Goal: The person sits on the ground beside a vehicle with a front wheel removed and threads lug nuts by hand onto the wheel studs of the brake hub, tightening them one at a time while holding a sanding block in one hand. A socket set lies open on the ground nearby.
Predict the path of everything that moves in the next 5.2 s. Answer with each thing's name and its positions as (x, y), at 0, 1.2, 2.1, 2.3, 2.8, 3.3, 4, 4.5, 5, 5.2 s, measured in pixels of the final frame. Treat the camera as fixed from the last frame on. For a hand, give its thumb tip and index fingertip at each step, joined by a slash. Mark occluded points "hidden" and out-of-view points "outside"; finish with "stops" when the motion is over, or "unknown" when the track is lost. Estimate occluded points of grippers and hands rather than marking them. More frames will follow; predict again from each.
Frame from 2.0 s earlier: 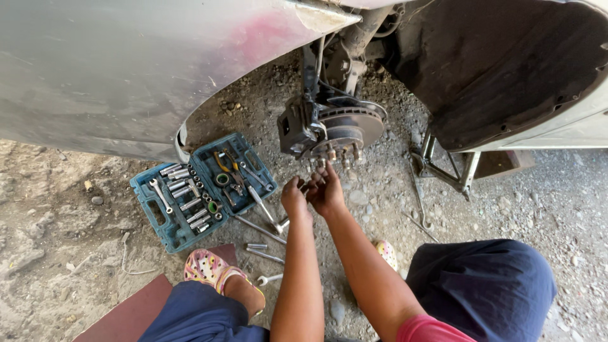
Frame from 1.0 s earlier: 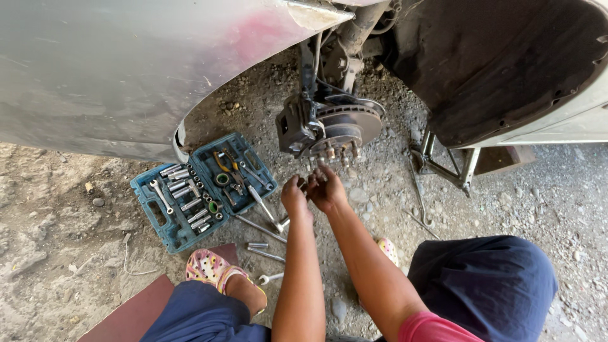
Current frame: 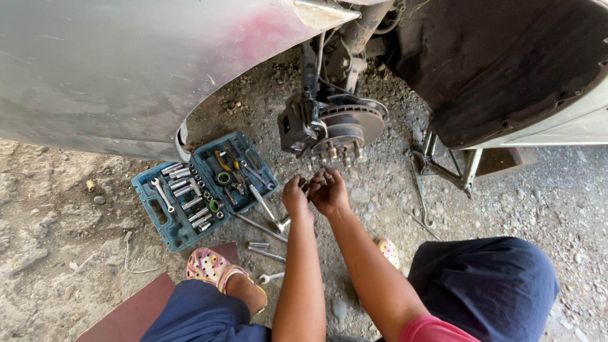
left hand: (294, 168)/(298, 165) (293, 168)/(298, 166) (294, 169)/(299, 166) (293, 169)/(299, 165) (298, 167)/(300, 166) (303, 161)/(303, 159) (324, 167)/(306, 148) (313, 176)/(299, 157) (301, 189)/(292, 160) (305, 191)/(294, 163)
right hand: (328, 166)/(324, 169) (323, 159)/(320, 167) (330, 160)/(318, 166) (334, 166)/(320, 170) (340, 164)/(346, 166) (335, 155)/(335, 164) (327, 157)/(316, 161) (325, 159)/(308, 164) (322, 156)/(316, 164) (322, 156)/(313, 161)

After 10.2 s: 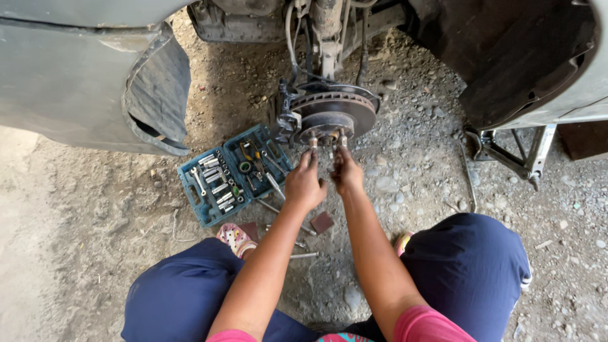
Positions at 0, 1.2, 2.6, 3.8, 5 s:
right hand: (337, 139)/(336, 150) (347, 139)/(343, 150) (353, 144)/(340, 151) (353, 142)/(338, 151) (349, 146)/(332, 150)

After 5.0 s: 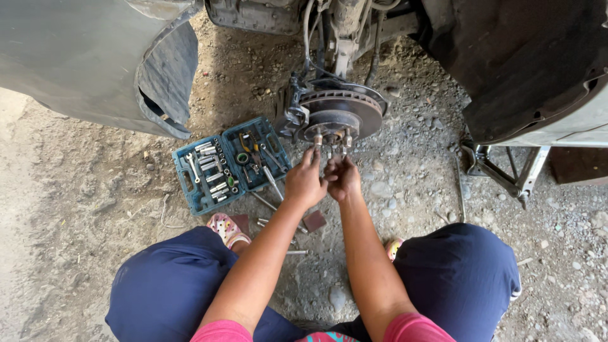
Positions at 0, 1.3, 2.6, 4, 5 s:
right hand: (349, 147)/(332, 149) (352, 142)/(337, 147) (348, 139)/(336, 145) (352, 138)/(344, 148) (354, 142)/(345, 149)

